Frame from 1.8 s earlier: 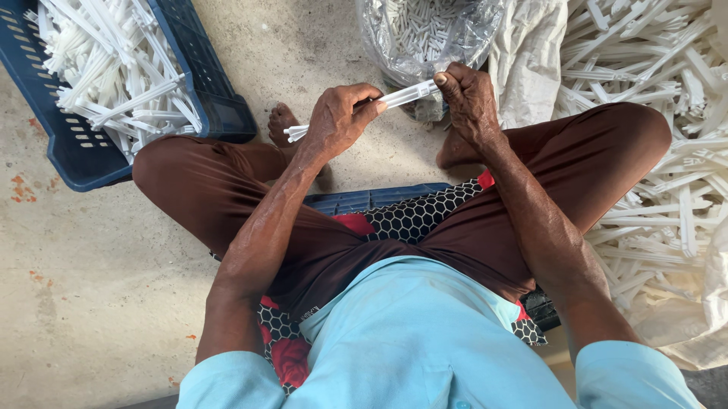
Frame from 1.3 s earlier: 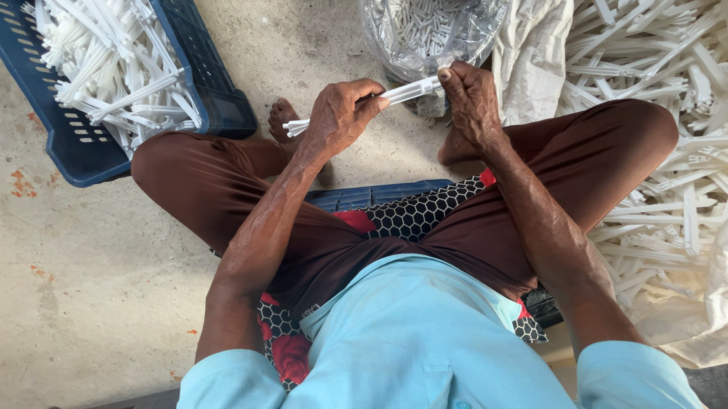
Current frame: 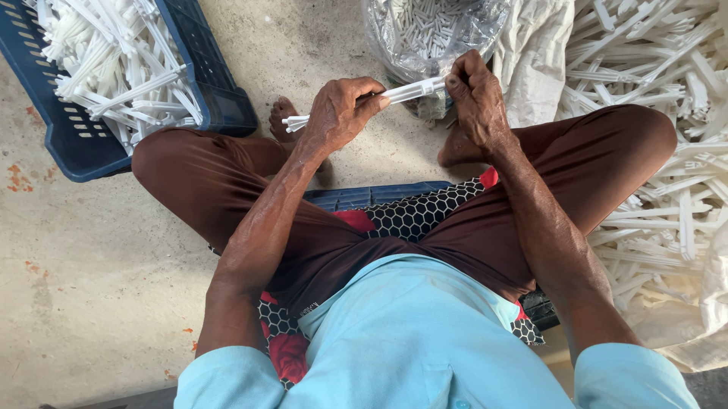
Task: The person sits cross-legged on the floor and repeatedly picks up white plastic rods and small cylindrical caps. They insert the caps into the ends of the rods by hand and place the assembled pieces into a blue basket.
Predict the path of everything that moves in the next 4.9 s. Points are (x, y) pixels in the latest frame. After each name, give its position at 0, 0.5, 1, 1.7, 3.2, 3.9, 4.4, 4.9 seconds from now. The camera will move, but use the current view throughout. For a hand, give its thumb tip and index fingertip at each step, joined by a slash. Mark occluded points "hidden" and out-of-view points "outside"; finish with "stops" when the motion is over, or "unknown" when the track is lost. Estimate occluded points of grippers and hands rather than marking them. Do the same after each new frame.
right hand: (449, 73)/(455, 82) (447, 74)/(453, 81) (437, 73)/(442, 96) stops

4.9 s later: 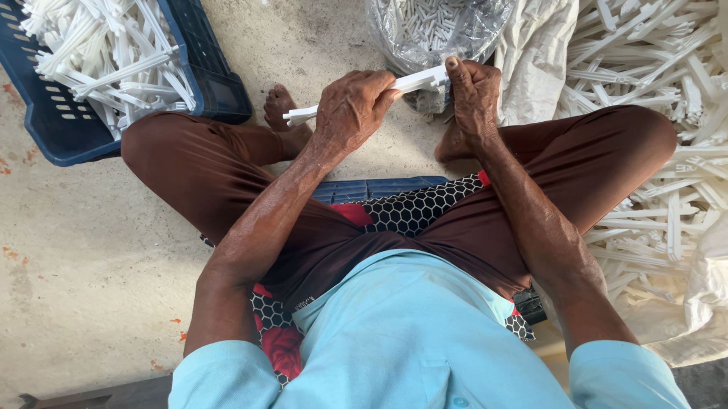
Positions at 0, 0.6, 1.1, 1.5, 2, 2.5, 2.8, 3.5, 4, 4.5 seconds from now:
white plastic rod bundle: (366, 97) (256, 49) hidden hidden hidden hidden hidden hidden hidden hidden
white plastic rod bundle: hidden hidden hidden hidden hidden (636, 125) (457, 136) (348, 91) (371, 98) (366, 106)
white plastic rod bundle: hidden hidden hidden hidden (568, 138) (682, 173) (555, 139) (393, 93) (343, 80) (352, 93)
small white cylindrical cap: hidden (458, 108) hidden hidden hidden hidden hidden hidden (460, 104) (455, 81)
left hand: (397, 94)/(388, 89) (255, 47)/(246, 31) (238, 28)/(226, 11) (269, 37)/(261, 19) (299, 35)/(289, 13) (377, 62)/(368, 17) (460, 147)/(471, 105) (374, 95)/(364, 96) (367, 84)/(355, 78) (378, 102)/(372, 80)
right hand: (453, 60)/(452, 92) (459, 70)/(455, 82) (602, 76)/(600, 76) (614, 145)/(618, 150) (563, 142)/(574, 148) (636, 184)/(625, 192) (537, 173)/(538, 165) (412, 89)/(381, 112) (462, 73)/(449, 79) (457, 84)/(464, 62)

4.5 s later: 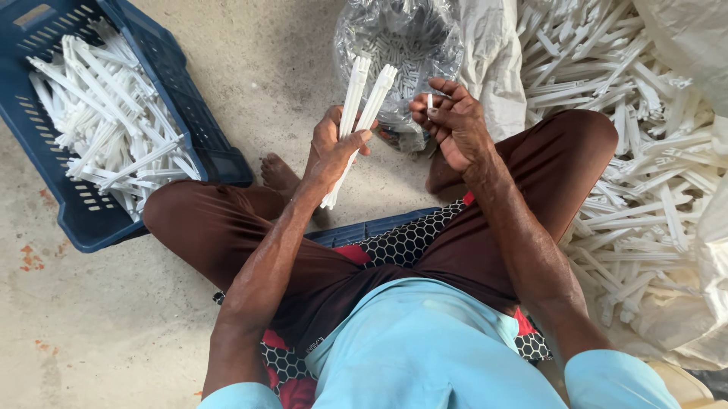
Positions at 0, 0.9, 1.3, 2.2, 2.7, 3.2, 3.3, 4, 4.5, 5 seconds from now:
white plastic rod bundle: (359, 135) (331, 110) (300, 95) (321, 105) (360, 128) (355, 135) stops
white plastic rod bundle: (346, 127) (314, 106) (283, 91) (307, 101) (337, 128) (339, 130) stops
small white cylindrical cap: (430, 103) hidden hidden hidden (410, 100) (402, 111) (408, 108) hidden hidden hidden
left hand: (368, 130)/(361, 114) (330, 114)/(331, 110) (300, 88)/(306, 87) (323, 103)/(326, 102) (355, 133)/(356, 127) (359, 137)/(358, 131) (360, 138)/(358, 132) stops
right hand: (432, 106)/(434, 87) (472, 77)/(471, 73) (403, 103)/(403, 101) (412, 78)/(414, 80) (421, 95)/(420, 91) (411, 108)/(409, 103) (414, 106)/(412, 100) (411, 104)/(419, 112) (419, 104)/(421, 117) (420, 106)/(421, 119)

